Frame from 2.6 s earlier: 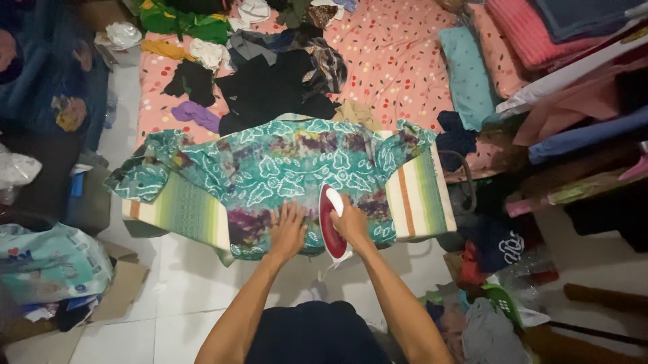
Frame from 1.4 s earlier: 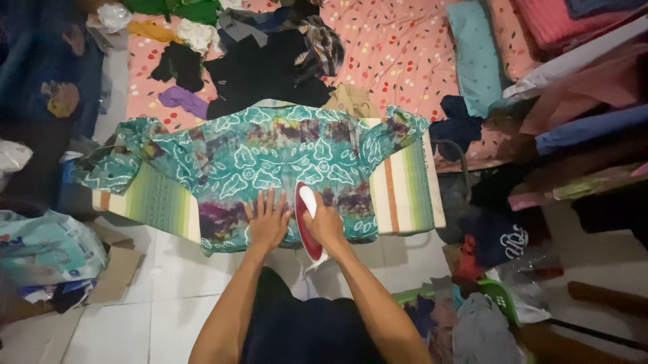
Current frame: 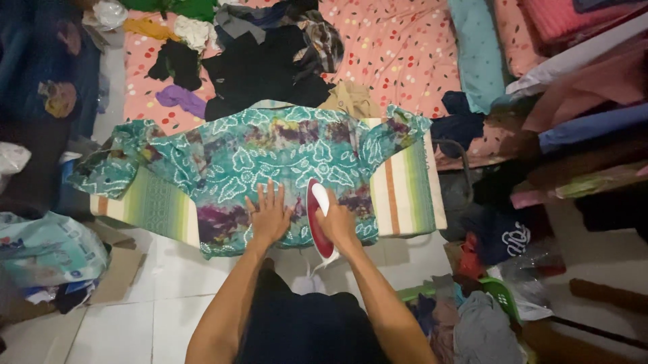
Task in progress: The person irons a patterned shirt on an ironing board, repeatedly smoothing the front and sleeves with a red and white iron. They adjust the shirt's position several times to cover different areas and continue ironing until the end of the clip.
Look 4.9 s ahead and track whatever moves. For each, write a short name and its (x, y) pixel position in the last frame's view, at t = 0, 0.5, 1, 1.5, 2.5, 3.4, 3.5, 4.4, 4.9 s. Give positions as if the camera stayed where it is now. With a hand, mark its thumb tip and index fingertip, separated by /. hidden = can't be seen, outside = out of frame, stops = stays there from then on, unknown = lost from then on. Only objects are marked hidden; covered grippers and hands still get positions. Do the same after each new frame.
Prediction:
red and white iron: (321, 219) (330, 197) (340, 174) (343, 202) (352, 203) (362, 197) (363, 197) (360, 219) (327, 217)
left hand: (292, 209)/(281, 185) (305, 215)/(299, 191) (308, 209)/(299, 185) (313, 214)/(309, 189) (316, 216)/(309, 191) (316, 222)/(308, 198) (316, 222)/(308, 198) (307, 223)/(303, 201) (277, 228)/(272, 206)
right hand: (317, 210)/(327, 193) (326, 186)/(334, 171) (340, 161)/(351, 149) (341, 192)/(352, 176) (352, 192)/(362, 177) (360, 185)/(366, 167) (360, 187)/(367, 167) (354, 209)/(364, 189) (318, 210)/(323, 187)

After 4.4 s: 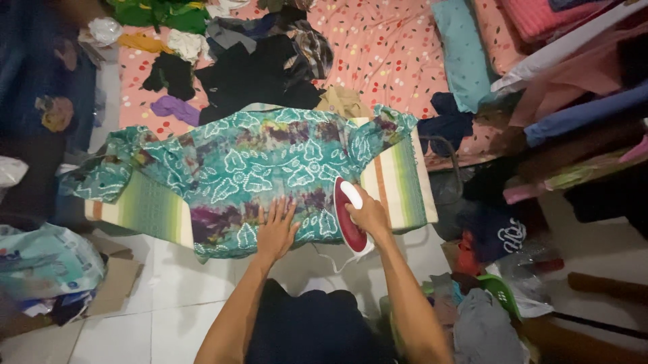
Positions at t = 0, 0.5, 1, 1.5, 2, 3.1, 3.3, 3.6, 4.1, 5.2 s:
red and white iron: (351, 216) (319, 216) (293, 231) (300, 234) (331, 222) (364, 209) (370, 215) (384, 218) (413, 167) (409, 186)
left hand: (300, 222)/(296, 201) (270, 229)/(265, 207) (250, 234)/(239, 213) (249, 235)/(236, 215) (259, 228)/(240, 210) (316, 219)/(302, 197) (322, 217)/(310, 194) (340, 219)/(330, 195) stops
right hand: (345, 207)/(354, 188) (310, 209)/(314, 187) (289, 232)/(282, 205) (295, 229)/(296, 205) (329, 214)/(337, 197) (365, 201)/(369, 182) (371, 208)/(376, 190) (387, 212)/(399, 204) (411, 175)/(420, 174) (404, 197)/(418, 197)

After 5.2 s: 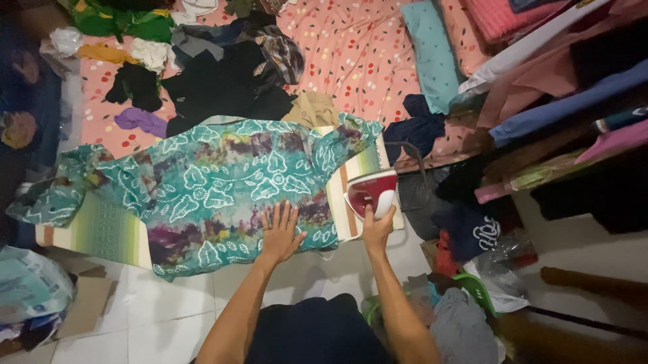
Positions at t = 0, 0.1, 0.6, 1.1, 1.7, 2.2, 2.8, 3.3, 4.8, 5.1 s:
teal patterned shirt: (233, 190) (233, 190) (233, 190) (233, 190) (232, 194) (243, 196) (241, 181) (238, 179) (248, 196) (251, 202)
left hand: (307, 232)/(296, 206) (306, 233)/(297, 207) (301, 237)/(294, 212) (263, 246)/(254, 221) (187, 235)/(159, 227) (163, 208)/(161, 219) (153, 164)/(158, 173) (147, 126)/(148, 139) (156, 145)/(149, 152) (168, 165)/(165, 174)
right hand: (366, 205)/(381, 204) (367, 211)/(384, 209) (366, 218)/(380, 217) (347, 230)/(346, 226) (314, 212)/(316, 204) (327, 184)/(336, 185) (315, 138)/(326, 145) (318, 115)/(324, 125) (318, 134)/(320, 139) (318, 146)/(324, 146)

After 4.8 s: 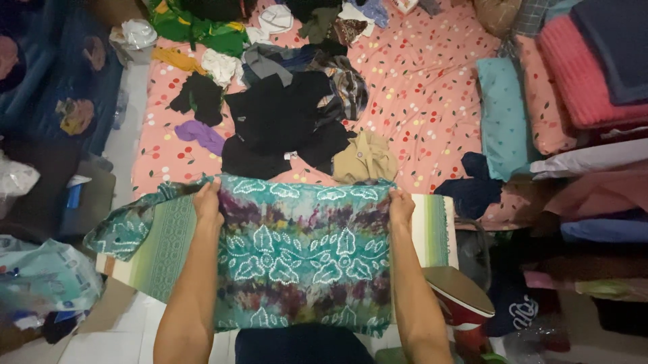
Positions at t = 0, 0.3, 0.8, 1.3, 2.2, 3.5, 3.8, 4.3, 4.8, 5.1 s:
red and white iron: (458, 296) (458, 296) (458, 296) (458, 296) (458, 296) (458, 296) (458, 296) (454, 295) (440, 292) (395, 303)
left hand: (219, 176)/(209, 180) (224, 194)/(218, 201) (224, 213)/(215, 227) (226, 249)/(213, 263) (211, 318)/(202, 325) (263, 315)/(245, 286) (274, 308)/(254, 278) (310, 319)/(314, 292) (308, 305)/(301, 274) (308, 303)/(300, 273)
right hand: (387, 191)/(388, 195) (382, 199)/(387, 200) (377, 209)/(381, 213) (381, 243)/(385, 244) (389, 310)/(392, 312) (351, 317)/(362, 295) (374, 316)/(382, 305) (447, 302)/(465, 305) (437, 288)/(449, 294) (389, 291)/(402, 287)

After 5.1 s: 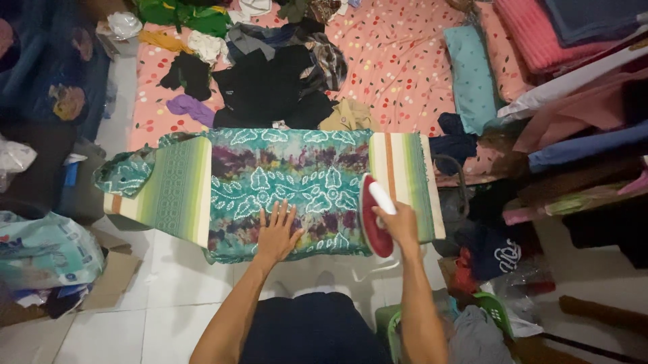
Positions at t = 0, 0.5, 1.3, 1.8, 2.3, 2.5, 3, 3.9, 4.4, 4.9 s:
red and white iron: (378, 216) (336, 225) (322, 224) (315, 193) (312, 192) (312, 189) (309, 162) (312, 160) (325, 146) (330, 170)
left hand: (304, 230)/(295, 205) (296, 227)/(290, 204) (292, 227)/(286, 204) (292, 211)/(285, 189) (291, 204)/(282, 182) (291, 193)/(281, 171) (293, 174)/(284, 153) (292, 167)/(285, 148) (291, 166)/(284, 148) (298, 173)/(292, 153)
right hand: (373, 210)/(385, 209) (329, 215)/(341, 217) (311, 211)/(318, 193) (309, 180)/(317, 167) (304, 180)/(312, 166) (304, 178)/(312, 164) (302, 151)/(310, 139) (303, 152)/(312, 140) (319, 135)/(330, 127) (324, 162)/(332, 151)

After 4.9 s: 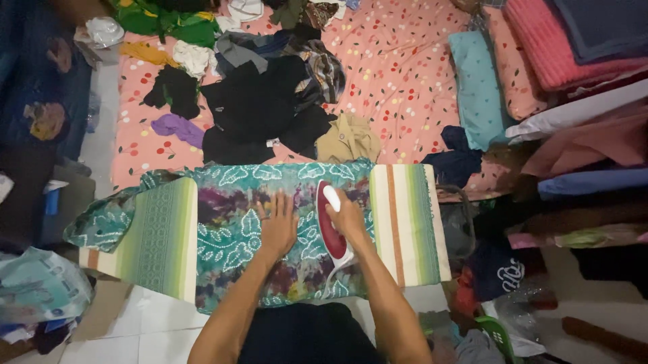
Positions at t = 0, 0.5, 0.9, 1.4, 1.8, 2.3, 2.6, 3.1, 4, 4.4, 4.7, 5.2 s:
red and white iron: (333, 220) (351, 202) (346, 220) (353, 202) (356, 239) (368, 210) (367, 205) (367, 244) (369, 294) (363, 271) (359, 232) (353, 238)
left hand: (298, 218)/(291, 196) (304, 219)/(298, 197) (303, 220)/(296, 197) (304, 223)/(297, 200) (302, 229)/(295, 209) (301, 232)/(295, 211) (302, 237)/(294, 216) (301, 257)/(294, 233) (308, 297)/(291, 268) (305, 285)/(292, 259) (298, 261)/(286, 237) (294, 259)/(282, 236)
right hand: (326, 207)/(334, 192) (351, 183)/(361, 174) (344, 202)/(355, 191) (353, 183)/(365, 174) (352, 222)/(364, 210) (362, 193)/(372, 180) (361, 188)/(372, 175) (362, 228)/(372, 213) (362, 279)/(374, 258) (358, 253)/(369, 238) (355, 214)/(365, 200) (348, 219)/(358, 204)

